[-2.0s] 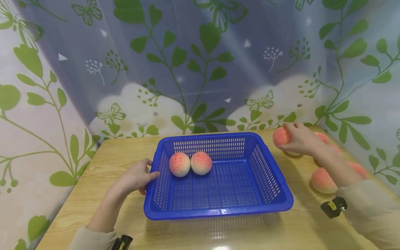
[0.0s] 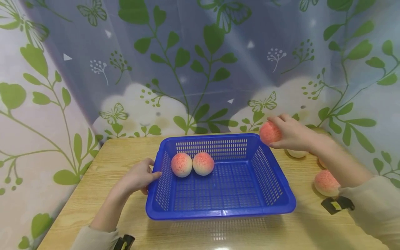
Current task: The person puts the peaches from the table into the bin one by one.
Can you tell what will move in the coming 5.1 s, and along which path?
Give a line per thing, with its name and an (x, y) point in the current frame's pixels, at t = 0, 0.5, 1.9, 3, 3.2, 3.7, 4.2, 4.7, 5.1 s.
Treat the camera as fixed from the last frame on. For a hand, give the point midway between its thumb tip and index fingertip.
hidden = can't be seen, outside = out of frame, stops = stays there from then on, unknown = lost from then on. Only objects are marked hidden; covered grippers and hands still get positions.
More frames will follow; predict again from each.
pink peach: (271, 133) (257, 136) (233, 143) (223, 150) (223, 152) (222, 156) (223, 159) (224, 162) (224, 163)
right hand: (266, 130) (253, 134) (229, 141) (219, 148) (219, 151) (218, 155) (218, 155) (219, 157) (220, 161)

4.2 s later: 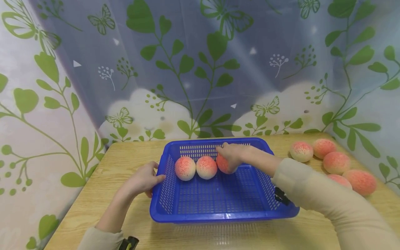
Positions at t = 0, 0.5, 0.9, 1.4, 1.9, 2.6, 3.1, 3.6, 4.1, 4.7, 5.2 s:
right hand: (221, 159) (222, 160) (223, 164) (223, 165) (221, 165) (222, 150) (245, 138) (269, 136) (299, 140) (317, 142) (323, 145)

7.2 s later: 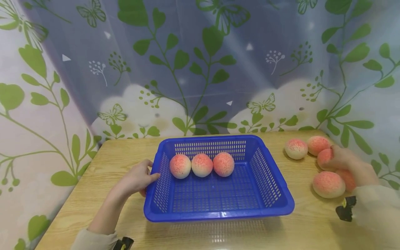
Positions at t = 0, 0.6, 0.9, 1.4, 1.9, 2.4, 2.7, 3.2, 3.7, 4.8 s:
pink peach: (327, 159) (328, 156) (328, 151) (324, 144) (319, 138) (308, 136) (300, 135) (288, 135) (271, 138) (249, 151)
right hand: (319, 154) (320, 150) (321, 147) (318, 140) (311, 137) (300, 134) (293, 133) (281, 133) (265, 136) (245, 149)

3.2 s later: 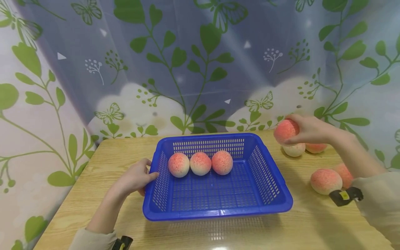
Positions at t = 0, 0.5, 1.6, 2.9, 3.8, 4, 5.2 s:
pink peach: (286, 133) (270, 136) (249, 149) (243, 159) stops
right hand: (279, 131) (264, 134) (243, 147) (239, 158) stops

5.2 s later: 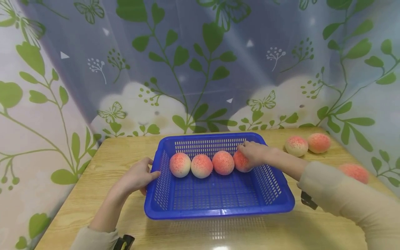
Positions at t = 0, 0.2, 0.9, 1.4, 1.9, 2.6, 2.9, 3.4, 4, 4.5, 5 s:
pale cream and pink peach: (296, 146) (296, 146) (296, 146) (296, 146) (296, 146) (296, 145) (295, 145) (294, 146) (297, 144) (293, 133) (268, 133)
right hand: (239, 156) (239, 154) (258, 139) (282, 130) (294, 129) (287, 139) (286, 143) (288, 145) (290, 142) (284, 131) (261, 130)

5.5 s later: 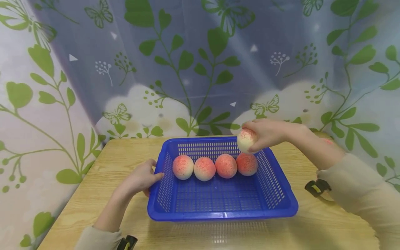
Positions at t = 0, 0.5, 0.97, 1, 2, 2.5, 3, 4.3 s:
pale cream and pink peach: (248, 140) (220, 149) (202, 160) (200, 161) (186, 185) (185, 190) (180, 189) (179, 190)
right hand: (243, 139) (217, 148) (200, 159) (199, 160) (186, 183) (181, 184) (178, 185) (174, 186)

